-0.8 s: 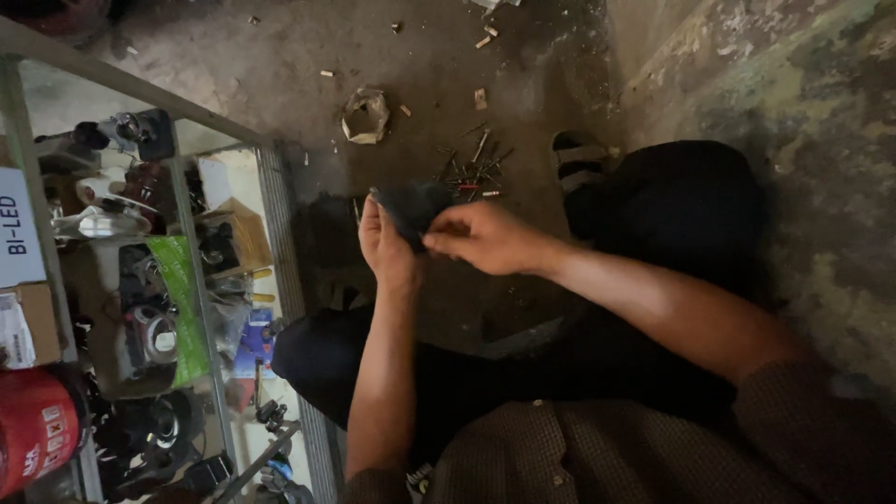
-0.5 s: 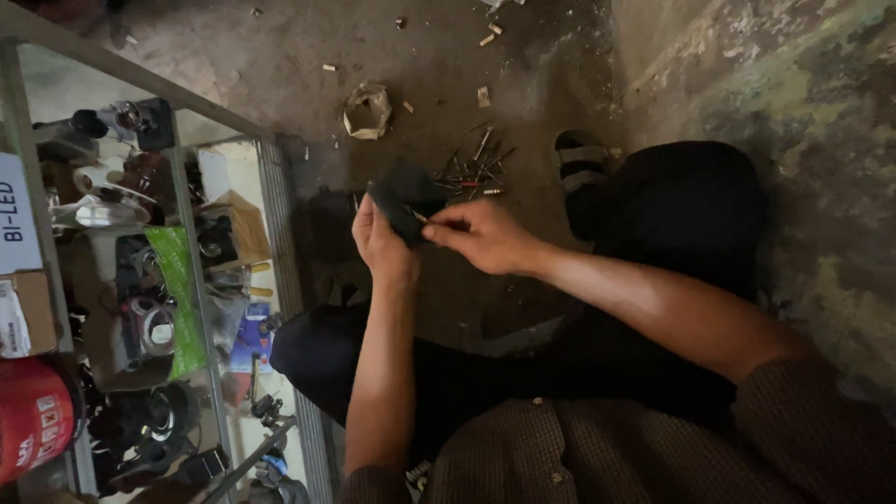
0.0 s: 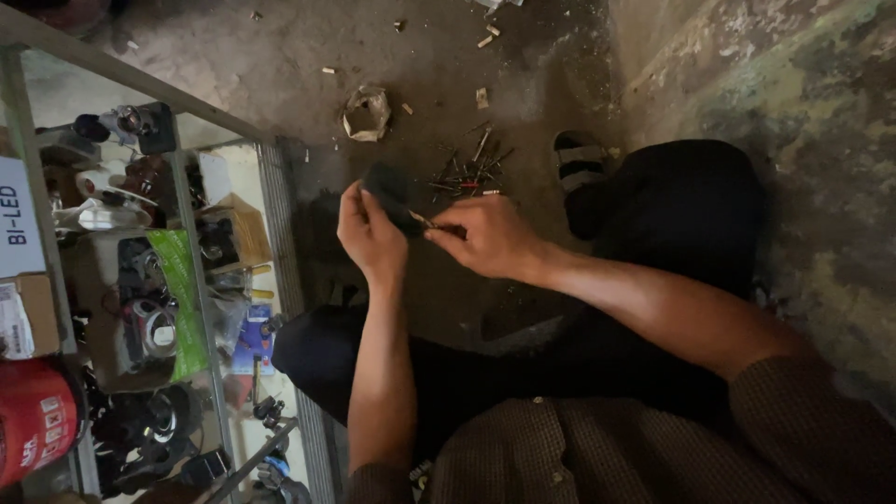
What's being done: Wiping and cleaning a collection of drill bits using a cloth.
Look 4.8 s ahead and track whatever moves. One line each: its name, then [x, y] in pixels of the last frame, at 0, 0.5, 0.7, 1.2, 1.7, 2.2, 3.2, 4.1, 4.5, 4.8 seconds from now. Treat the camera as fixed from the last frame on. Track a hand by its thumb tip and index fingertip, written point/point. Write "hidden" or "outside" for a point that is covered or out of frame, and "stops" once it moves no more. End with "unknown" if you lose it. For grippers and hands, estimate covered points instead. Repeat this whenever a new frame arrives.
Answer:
dark cloth: [392, 193] [393, 202] [403, 212] [408, 219] [412, 202] [412, 200] [430, 218] [462, 243] [468, 241] [470, 249]
long brass-colored drill bit: [417, 218] [408, 211] [413, 210] [411, 215] [406, 207] [413, 204] [423, 210] [463, 204] [468, 182] [489, 166]
left hand: [368, 191]/[368, 179] [359, 189]/[374, 185] [369, 194]/[375, 189] [369, 203]/[378, 195] [385, 204]/[393, 196] [407, 206]/[401, 193] [429, 224]/[427, 214] [466, 237]/[468, 238] [460, 239]/[463, 242] [449, 227]/[454, 232]
right hand: [432, 237]/[437, 226] [434, 234]/[442, 228] [439, 231]/[448, 228] [437, 244]/[439, 239] [434, 238]/[433, 252] [441, 230]/[450, 228] [449, 217]/[451, 218] [455, 191]/[447, 177] [480, 145]/[466, 124] [506, 122]/[487, 101]

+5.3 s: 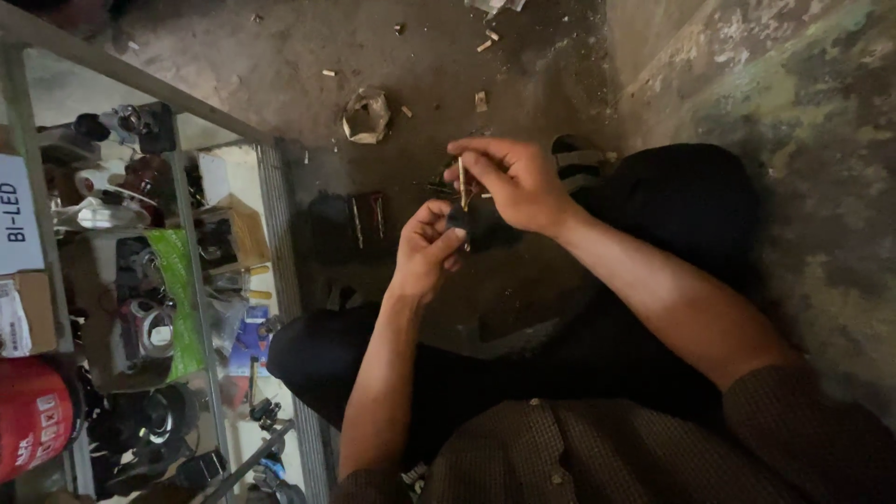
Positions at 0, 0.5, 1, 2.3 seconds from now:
dark cloth: [462, 228] [422, 210] [420, 210] [371, 191]
long brass-colored drill bit: [462, 183] [404, 185] [407, 189] [414, 192]
left hand: [462, 232]/[454, 217] [421, 211]/[407, 194] [399, 205]/[389, 192] [347, 201]/[354, 192]
right hand: [470, 160]/[454, 151] [445, 224]/[440, 228] [446, 221]/[439, 224] [446, 218]/[448, 227]

